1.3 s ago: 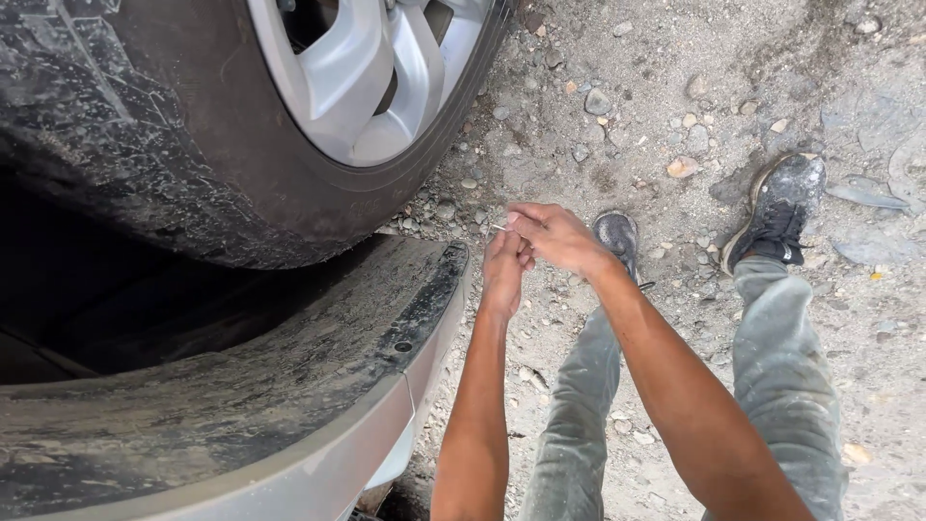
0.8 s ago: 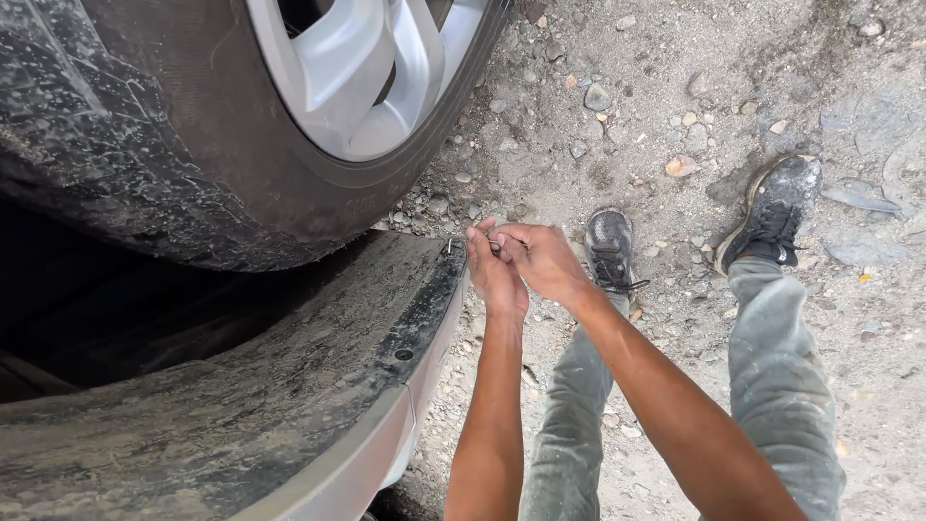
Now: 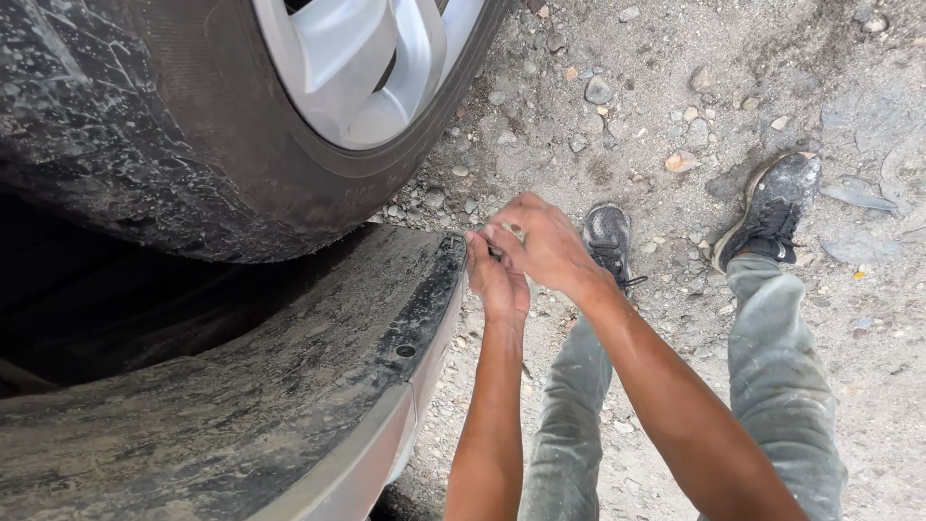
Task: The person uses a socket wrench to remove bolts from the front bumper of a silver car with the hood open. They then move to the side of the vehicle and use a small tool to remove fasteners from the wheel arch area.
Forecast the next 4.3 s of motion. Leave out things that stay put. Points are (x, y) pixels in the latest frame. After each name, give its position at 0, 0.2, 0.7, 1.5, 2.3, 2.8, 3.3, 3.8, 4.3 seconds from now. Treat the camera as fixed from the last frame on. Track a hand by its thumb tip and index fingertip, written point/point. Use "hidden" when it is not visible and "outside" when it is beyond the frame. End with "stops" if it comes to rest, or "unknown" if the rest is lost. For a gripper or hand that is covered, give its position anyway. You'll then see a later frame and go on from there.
thin metal hex key: (495, 252) hidden hidden hidden hidden (419, 216) (396, 240) (377, 239) hidden
left hand: (468, 233)/(488, 224) (479, 232)/(483, 221) (486, 232)/(487, 222) (529, 212)/(532, 201) (528, 224)/(529, 224) (526, 232)/(525, 239) (530, 273)/(534, 276) (444, 219)/(433, 218) (449, 251)/(437, 251)
right hand: (492, 231)/(484, 219) (445, 225)/(456, 227) (448, 237)/(459, 238) (441, 237)/(451, 245) (443, 224)/(467, 229) (443, 225)/(452, 231) (440, 247)/(430, 248) (444, 249)/(436, 244) (451, 241)/(441, 231)

